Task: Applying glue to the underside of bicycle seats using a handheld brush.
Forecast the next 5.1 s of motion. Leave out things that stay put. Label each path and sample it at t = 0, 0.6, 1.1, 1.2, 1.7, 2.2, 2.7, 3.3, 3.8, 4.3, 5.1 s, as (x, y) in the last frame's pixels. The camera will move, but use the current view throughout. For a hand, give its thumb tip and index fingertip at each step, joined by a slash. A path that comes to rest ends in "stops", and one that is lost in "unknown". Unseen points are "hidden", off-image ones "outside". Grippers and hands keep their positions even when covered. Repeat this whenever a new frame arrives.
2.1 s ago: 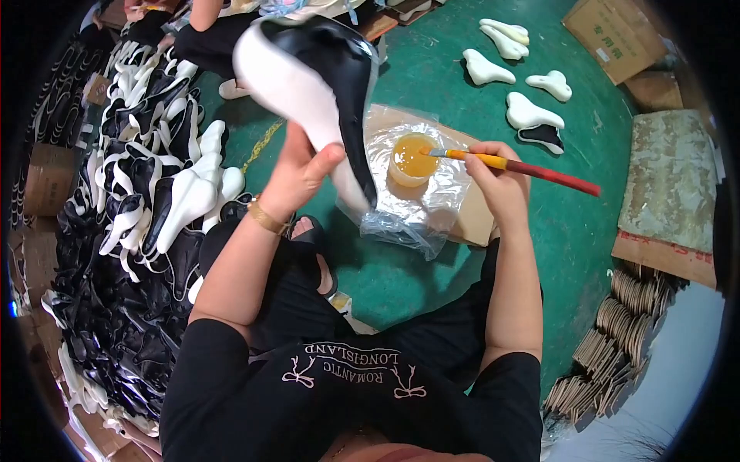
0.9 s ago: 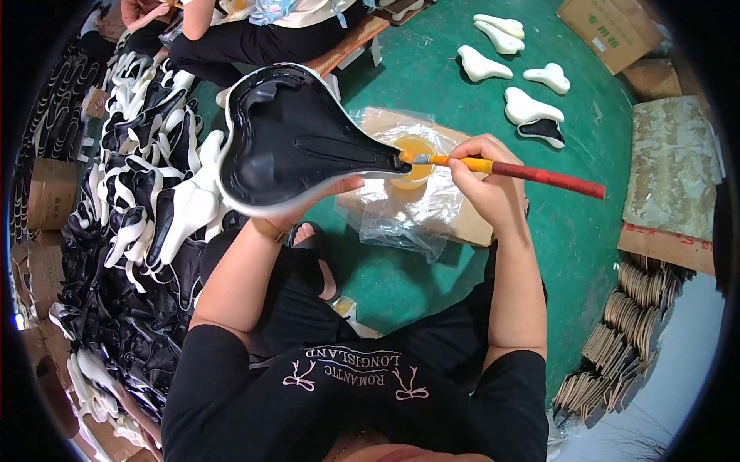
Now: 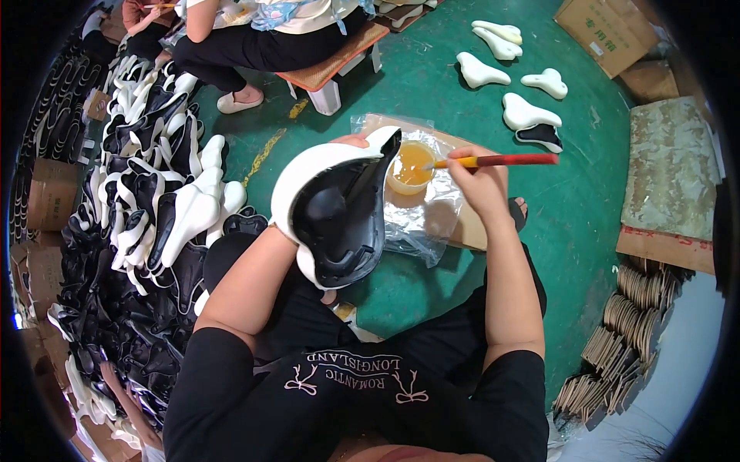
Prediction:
red and yellow glue brush: (491, 161) (507, 162) (502, 176) (514, 173) (498, 198) (481, 221) (452, 215) (504, 180) (532, 172) (479, 168) (492, 178)
white bicycle seat with black underside: (338, 208) (349, 215) (354, 211) (354, 202) (361, 196) (358, 168) (340, 156) (338, 138) (365, 104) (338, 143) (371, 151)
left hand: (355, 157)/(366, 146) (376, 183)/(386, 153) (378, 179)/(388, 152) (374, 166)/(384, 146) (369, 165)/(384, 137) (359, 144)/(364, 107) (328, 113)/(333, 90) (322, 128)/(331, 110) (300, 149)/(283, 114) (283, 162)/(282, 129) (321, 162)/(324, 131)
right hand: (451, 161)/(454, 158) (465, 156)/(470, 153) (456, 182)/(458, 175) (473, 174)/(477, 166) (464, 207)/(466, 201) (436, 233)/(439, 225) (428, 220)/(427, 208) (471, 177)/(475, 169) (515, 161)/(515, 154) (442, 166)/(446, 161) (460, 168)/(466, 161)

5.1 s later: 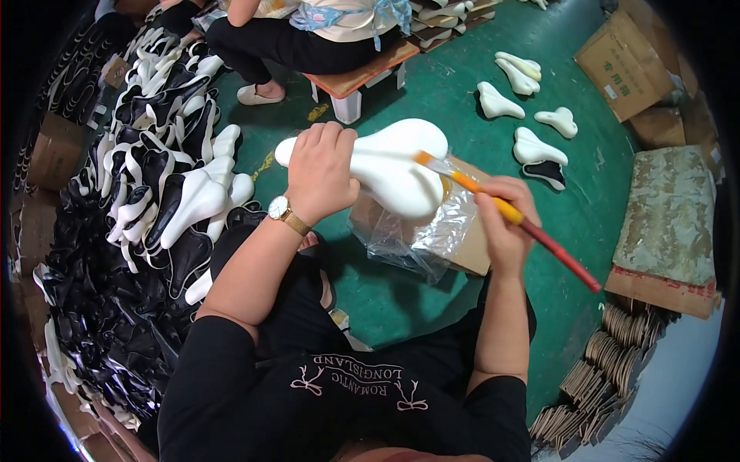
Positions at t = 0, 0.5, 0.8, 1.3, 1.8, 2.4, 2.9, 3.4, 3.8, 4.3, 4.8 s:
red and yellow glue brush: (506, 210) (492, 212) (531, 213) (604, 247) (595, 224) (574, 173) (543, 195) (494, 204) (514, 203) (511, 205) (510, 219)
white bicycle seat with black underside: (382, 164) (380, 155) (377, 148) (407, 94) (502, 131) stops
white bicycle seat with black underside: (201, 287) (201, 287) (201, 287) (201, 287) (201, 287) (218, 274) (222, 257) (271, 127) (366, 191) (380, 205) (380, 201)
left hand: (345, 170)/(353, 141) (342, 164)/(350, 133) (337, 162)/(343, 129) (395, 145)/(381, 114) (265, 165)/(257, 153) (222, 283)/(213, 270) (208, 284)/(203, 272) (255, 140)/(303, 122) (327, 173)/(338, 208) (353, 193)/(363, 201) (348, 190)/(360, 202)
right hand: (479, 197)/(485, 190) (461, 203)/(468, 199) (506, 199)/(513, 193) (598, 231)/(600, 229) (597, 219)/(593, 208) (588, 177)/(577, 167) (533, 186)/(536, 174) (463, 198)/(466, 191) (480, 194)/(482, 189) (482, 195)/(484, 188) (477, 211)/(479, 205)

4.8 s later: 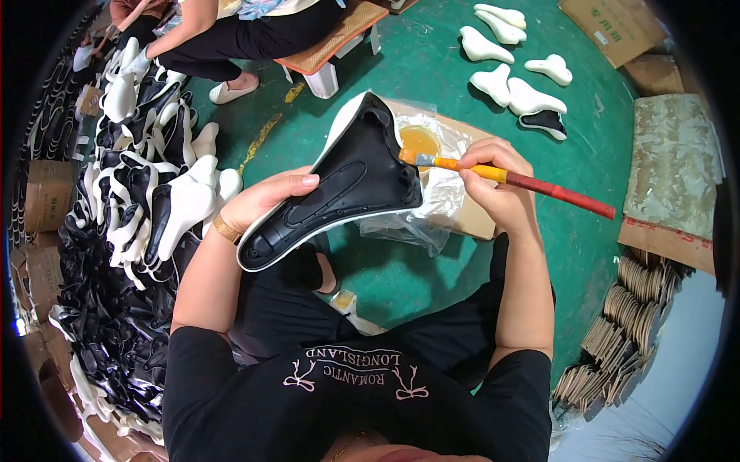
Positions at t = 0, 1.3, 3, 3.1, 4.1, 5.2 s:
red and yellow glue brush: (506, 177) (516, 171) (449, 194) (451, 195) (525, 159) (514, 153)
white bicycle seat with black underside: (343, 179) (291, 147) (220, 165) (222, 163) (353, 117) (390, 105)
left hand: (316, 171)/(336, 180) (308, 152)/(312, 120) (290, 141)/(297, 113) (291, 141)/(298, 113) (346, 192)/(338, 121) (372, 125)/(372, 101)
right hand: (468, 172)/(469, 165) (486, 160)/(488, 155) (421, 192)/(427, 187) (421, 193)/(426, 188) (482, 148)/(485, 140) (480, 143)/(482, 138)

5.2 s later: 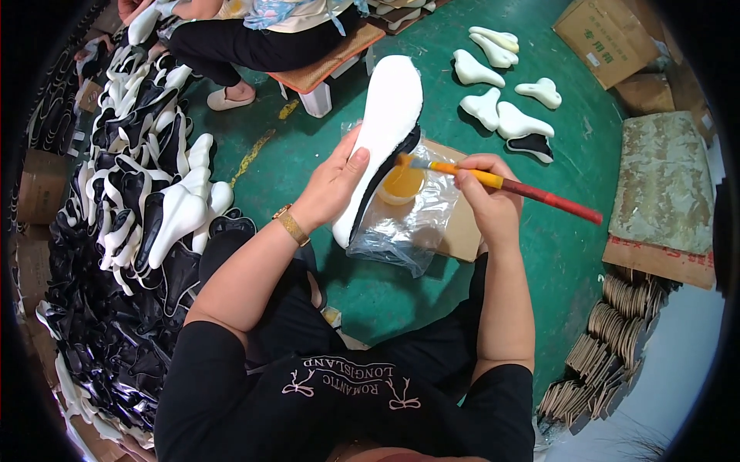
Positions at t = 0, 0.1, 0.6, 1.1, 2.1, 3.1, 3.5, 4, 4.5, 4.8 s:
red and yellow glue brush: (497, 181) (506, 182) (471, 225) (462, 239) (477, 185) (507, 182) (501, 182) (505, 180) (505, 174) (508, 175)
white bicycle seat with black underside: (382, 139) (389, 139) (386, 138) (372, 133) (247, 161) (274, 177) (300, 215) (314, 219) (329, 219) (337, 230)
left hand: (364, 151)/(364, 127) (370, 151)/(373, 127) (369, 143)/(373, 126) (350, 131)/(357, 117) (242, 137)/(286, 127) (337, 172)/(337, 138) (351, 179)/(355, 147) (357, 188)/(366, 157) (359, 187)/(372, 155) (370, 202)/(382, 166)
right hand: (465, 171)/(467, 167) (467, 172)/(469, 167) (432, 218)/(431, 210) (416, 241)/(413, 234) (441, 179)/(443, 174) (475, 167)/(480, 157) (458, 167)/(462, 163) (459, 168)/(462, 165) (465, 164)/(467, 161) (465, 165)/(468, 161)

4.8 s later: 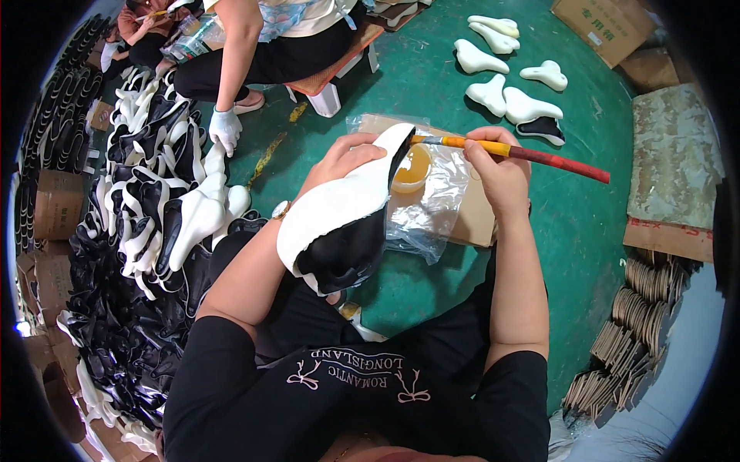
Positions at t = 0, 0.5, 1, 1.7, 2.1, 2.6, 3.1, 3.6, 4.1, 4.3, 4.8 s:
red and yellow glue brush: (509, 150) (505, 162) (487, 193) (454, 220) (468, 210) (507, 180) (478, 164) (453, 170) (458, 174) (499, 172) (560, 170)
white bicycle seat with black underside: (343, 217) (340, 196) (353, 197) (343, 161) (340, 155) (331, 152) (320, 123) (377, 145) (377, 148) (371, 145) (361, 124)
left hand: (374, 189)/(382, 151) (370, 165)/(377, 138) (371, 164)/(380, 140) (334, 127)/(338, 104) (327, 114)/(325, 98) (309, 131)/(311, 108) (260, 153)/(257, 124) (309, 158)/(313, 127) (313, 159)/(317, 129) (312, 160)/(314, 129) (312, 151)/(308, 124)
right hand: (464, 144)/(468, 141) (469, 167)/(471, 160) (455, 200)/(455, 191) (419, 237)/(419, 226) (432, 218)/(434, 209) (466, 174)/(470, 168) (439, 166)/(443, 162) (425, 168)/(427, 157) (430, 166)/(429, 156) (457, 164)/(460, 153) (531, 152)/(536, 149)

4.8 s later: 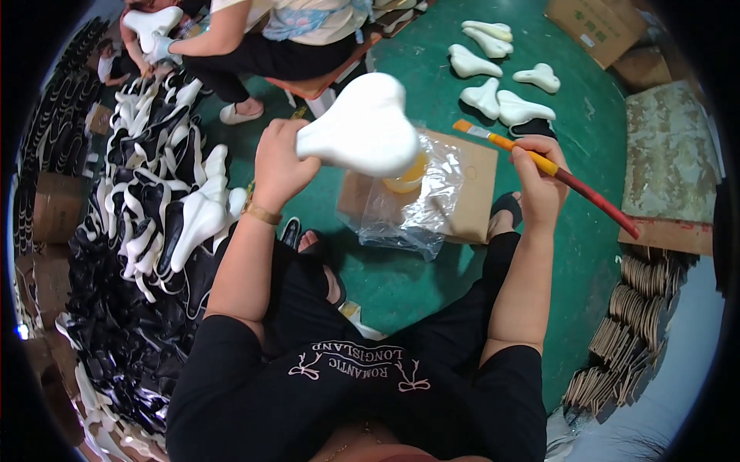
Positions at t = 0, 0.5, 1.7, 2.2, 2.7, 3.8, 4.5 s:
red and yellow glue brush: (546, 165) (599, 184) (532, 130) (521, 148) (465, 169) (492, 169) (482, 158)
white bicycle seat with black underside: (356, 129) hidden (484, 71) stops
white bicycle seat with black underside: hidden hidden (246, 279) (126, 181) (334, 206) (340, 194) (355, 169)
left hand: (311, 154)/(307, 128) (420, 98)/(428, 84) (249, 292)/(244, 293) (146, 214)/(144, 176) (305, 189)/(338, 209) (324, 203)/(349, 183) (347, 220)/(345, 159)
right hand: (518, 149)/(522, 147) (591, 163)/(592, 157) (509, 117)/(511, 109) (490, 139)/(491, 134) (432, 168)/(434, 163) (453, 171)/(453, 165) (444, 159)/(446, 156)

